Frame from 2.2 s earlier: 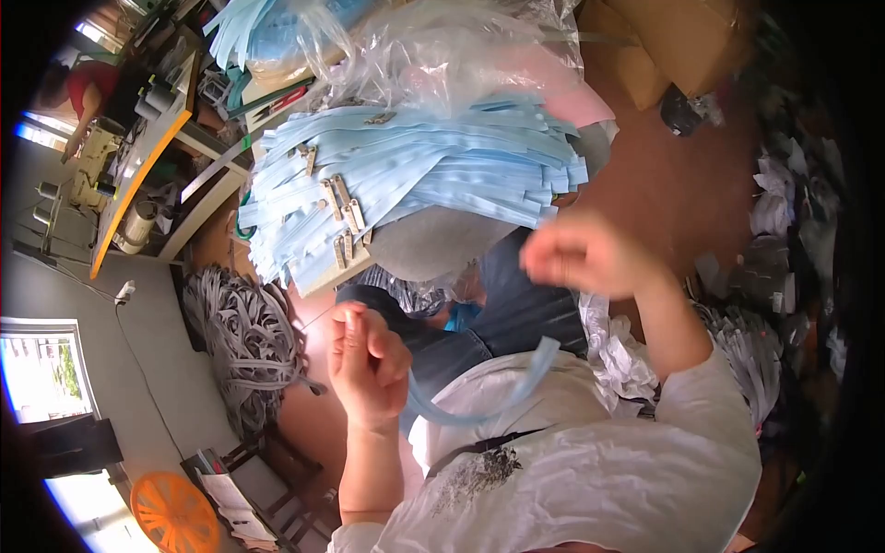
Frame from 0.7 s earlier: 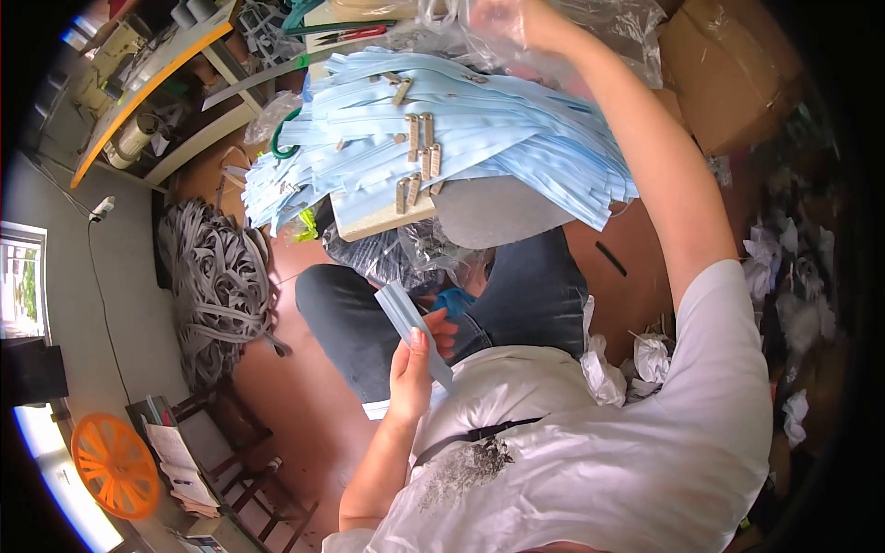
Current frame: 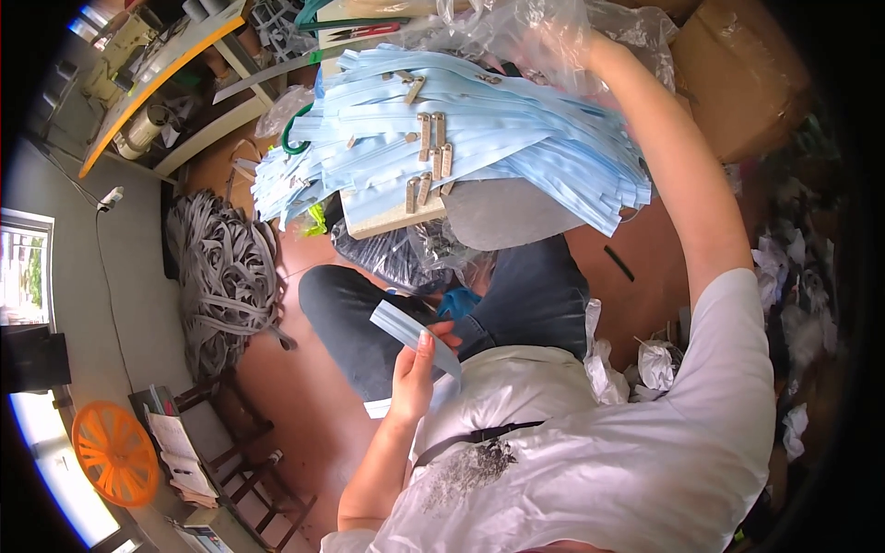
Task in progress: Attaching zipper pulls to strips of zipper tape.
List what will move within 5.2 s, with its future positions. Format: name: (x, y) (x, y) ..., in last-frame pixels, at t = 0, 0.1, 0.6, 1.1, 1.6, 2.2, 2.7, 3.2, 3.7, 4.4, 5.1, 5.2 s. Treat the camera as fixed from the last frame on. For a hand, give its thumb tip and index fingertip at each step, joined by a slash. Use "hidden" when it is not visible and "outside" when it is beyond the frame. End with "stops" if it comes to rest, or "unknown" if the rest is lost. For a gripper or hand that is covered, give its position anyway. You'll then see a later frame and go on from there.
light blue zipper tape strip: (441, 357) (444, 361) (451, 363) (451, 371) (451, 368) (450, 362) (433, 326) (461, 318) (444, 350) (445, 344) (477, 330) (478, 331)
metal zipper pull: hidden hidden hidden hidden hidden hidden (666, 136) (500, 310) (486, 335) (493, 330) (502, 299) (502, 300)
clear plastic bag: (546, 41) (546, 47) (570, 66) (584, 75) (571, 71) (586, 86) (591, 89) hidden hidden hidden hidden hidden
left hand: (423, 334)/(451, 326) (424, 338)/(447, 329) (442, 343)/(448, 327) (435, 345)/(445, 331) (438, 344)/(445, 330) (441, 337)/(438, 314) (443, 332)/(446, 322) (505, 332)/(499, 304) (497, 353)/(484, 322) (495, 342)/(486, 327) (467, 332)/(469, 329) (469, 333)/(470, 329)
right hand: (532, 55)/(530, 46) (531, 57)/(528, 49) (533, 68)/(522, 61) (534, 65)/(527, 61) (513, 33)/(509, 31) (553, 39)/(548, 34) (669, 112)/(659, 124) (529, 330)/(531, 328) (501, 329)/(491, 338) (505, 325)/(506, 320) (516, 304)/(504, 289) (516, 306)/(504, 291)

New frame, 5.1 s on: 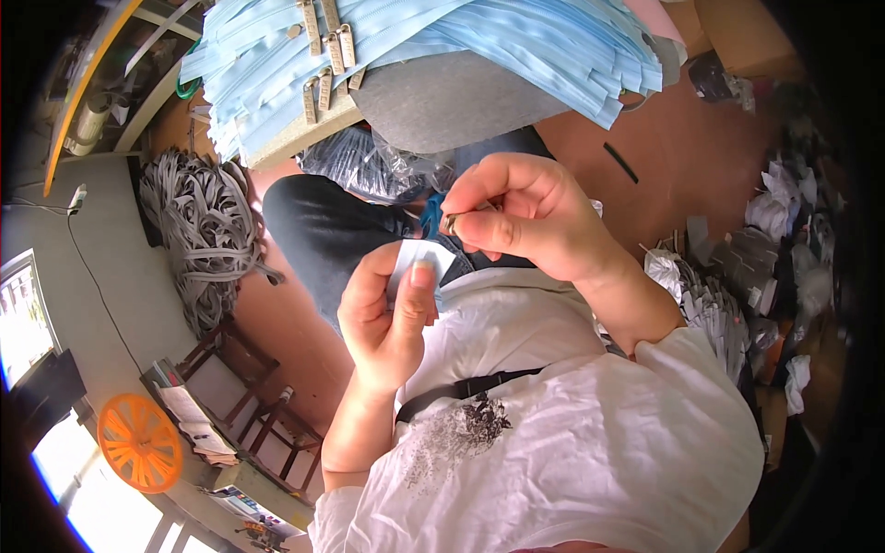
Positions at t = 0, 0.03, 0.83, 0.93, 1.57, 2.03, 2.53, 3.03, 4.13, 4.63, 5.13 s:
light blue zipper tape strip: (429, 263) (430, 264) (420, 255) (422, 255) (428, 276) (431, 284) (429, 291) (419, 278) (415, 280) (399, 268) (410, 275)
metal zipper pull: (452, 223) (451, 225) (435, 241) (436, 238) (426, 246) (416, 262) (420, 277) (414, 292) (404, 284) (411, 264) (403, 248)
left hand: (413, 268)/(420, 260) (417, 268)/(422, 261) (420, 264)/(430, 259) (419, 262)/(432, 255) (406, 268)/(421, 251) (398, 269)/(408, 251) (388, 275)/(410, 264) (400, 284)/(407, 270) (385, 299)/(381, 275) (384, 299)/(384, 244) (403, 276)/(401, 257)
right hand: (472, 229)/(454, 208) (471, 232)/(453, 212) (448, 256)/(442, 236) (449, 258)/(442, 235) (458, 269)/(452, 249) (437, 271)/(448, 257) (436, 284)/(448, 266) (417, 314)/(453, 293) (413, 305)/(416, 274) (422, 278)/(424, 257) (463, 202)/(436, 179)

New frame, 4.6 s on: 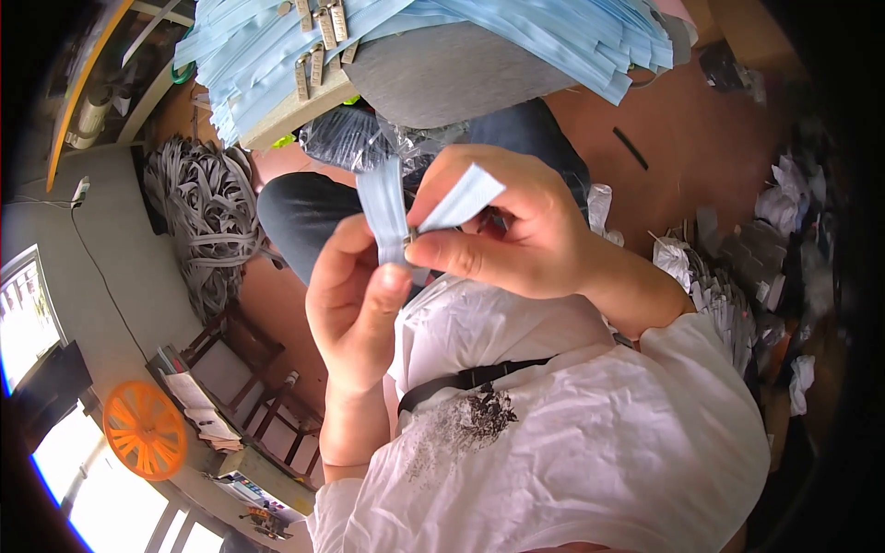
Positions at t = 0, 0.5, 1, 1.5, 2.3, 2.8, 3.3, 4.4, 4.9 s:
light blue zipper tape strip: (397, 246) (410, 254) (400, 271) (409, 278) (436, 287) (457, 282) (454, 299) (475, 295) (476, 281)
metal zipper pull: (409, 242) (403, 226) (386, 232) hidden hidden hidden hidden hidden hidden
metal zipper pull: hidden (469, 161) (477, 176) (474, 185) (494, 231) (518, 214) (498, 213) (463, 230) (465, 232)
left hand: (381, 278)/(383, 222) (403, 255)/(401, 236) (374, 244)/(383, 211) (372, 244)/(386, 221) (412, 258)/(426, 247) (438, 273)/(446, 251) (427, 264)/(446, 246) (452, 265)/(450, 264) (449, 249)/(448, 220)
right hand: (421, 257)/(424, 234) (466, 178)/(437, 155) (517, 156)/(476, 162) (502, 182)/(462, 165) (510, 247)/(508, 213) (539, 240)/(515, 206) (520, 223)/(508, 196) (467, 264)/(466, 227) (468, 260)/(469, 226)

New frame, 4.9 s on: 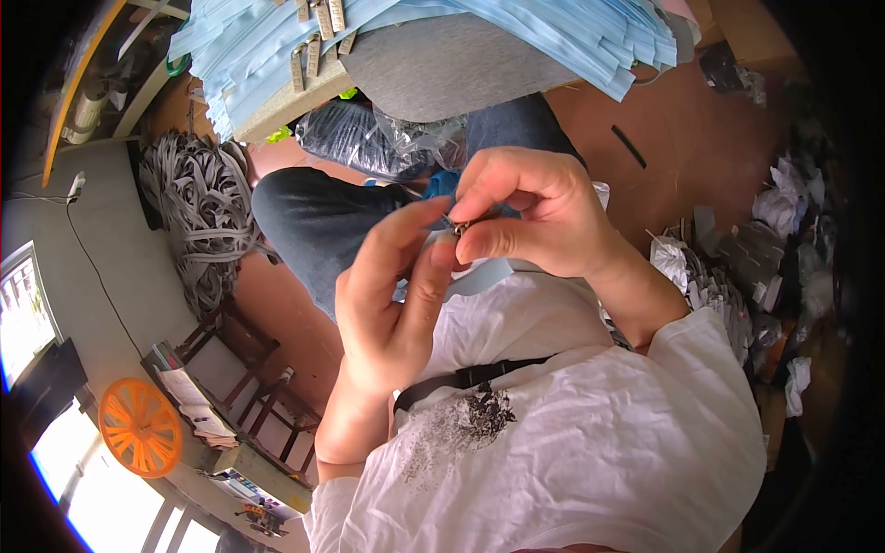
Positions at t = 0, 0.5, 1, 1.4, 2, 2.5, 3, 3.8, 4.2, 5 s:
light blue zipper tape strip: (473, 279) (458, 281) (432, 263) (431, 259) (429, 257) (443, 260) (442, 262) (437, 262) (424, 245) (417, 239)
metal zipper pull: (462, 228) (458, 216) (398, 241) (397, 251) (405, 250) (422, 281) (417, 298) (421, 297) (425, 296) (429, 300)
left hand: (445, 246)/(444, 217) (432, 240)/(443, 213) (386, 233)/(404, 204) (392, 246)/(406, 215) (394, 247)/(408, 214) (422, 263)/(420, 238) (429, 282)/(422, 258) (429, 279)/(422, 256) (428, 278)/(425, 256) (437, 285)/(429, 258)
right hand: (465, 257)/(466, 222) (476, 228)/(478, 187) (446, 284)/(455, 235) (442, 236)/(438, 214) (438, 244)/(450, 228) (437, 273)/(449, 246) (447, 269)/(446, 253) (439, 279)/(444, 254) (443, 277)/(454, 260) (448, 268)/(456, 256)

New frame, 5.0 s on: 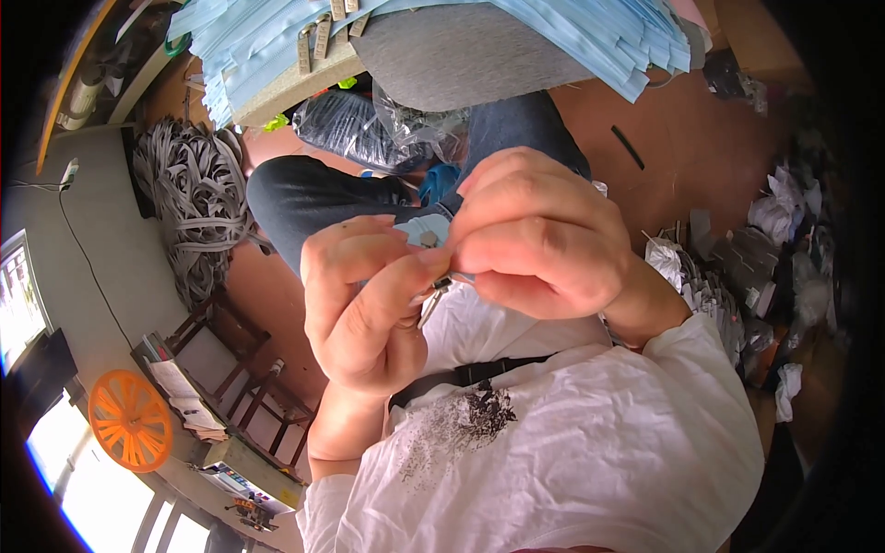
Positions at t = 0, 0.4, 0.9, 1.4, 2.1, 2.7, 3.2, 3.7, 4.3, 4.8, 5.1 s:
light blue zipper tape strip: (426, 232) (432, 247) (437, 249) (433, 243) (430, 236) (429, 245) (434, 237) (440, 227) (433, 221) (441, 231) (444, 241)
metal zipper pull: (436, 296) (442, 302) (445, 296) (444, 292) (448, 292) (447, 302) (439, 298) (442, 295) (439, 283) (449, 295) (452, 304)
left hand: (443, 280)/(438, 252) (439, 288)/(447, 258) (440, 283)/(444, 259) (438, 280)/(436, 256) (444, 285)/(446, 258) (451, 281)/(444, 265) (437, 283)/(436, 253) (447, 285)/(436, 253) (429, 269)/(434, 244) (450, 274)/(447, 251) (459, 279)/(457, 261)
right hand: (457, 263)/(469, 251) (458, 286)/(473, 261) (460, 284)/(475, 259) (463, 283)/(472, 259) (455, 267)/(479, 254) (454, 281)/(476, 265) (465, 269)/(515, 245) (471, 282)/(520, 268) (470, 270)/(527, 266) (467, 280)/(546, 255) (475, 288)/(543, 250)

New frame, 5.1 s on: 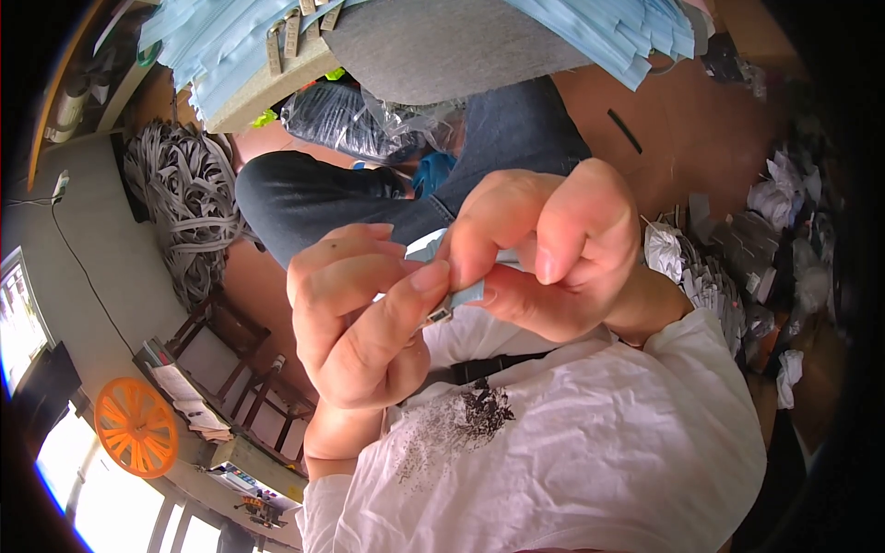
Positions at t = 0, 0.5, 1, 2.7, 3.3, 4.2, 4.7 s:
light blue zipper tape strip: (429, 249) (415, 234) (399, 215) (376, 233) (372, 234) (343, 173) outside
metal zipper pull: (422, 243) (409, 228) (381, 183) hidden hidden (320, 159) outside
metal zipper pull: (440, 314) (444, 282) (438, 278) hidden (452, 301) (355, 192) outside
left hand: (448, 286)/(443, 271) (431, 277)/(433, 250) (436, 289)/(412, 233) (304, 250)/(311, 232) (318, 211)/(343, 214) (159, 129)/(188, 120) (219, 45)/(165, 14)
right hand: (463, 298)/(535, 258) (462, 269)/(463, 228) (459, 298)/(464, 266) (429, 258)/(430, 237) (444, 304)/(428, 281) (512, 283)/(499, 259) outside

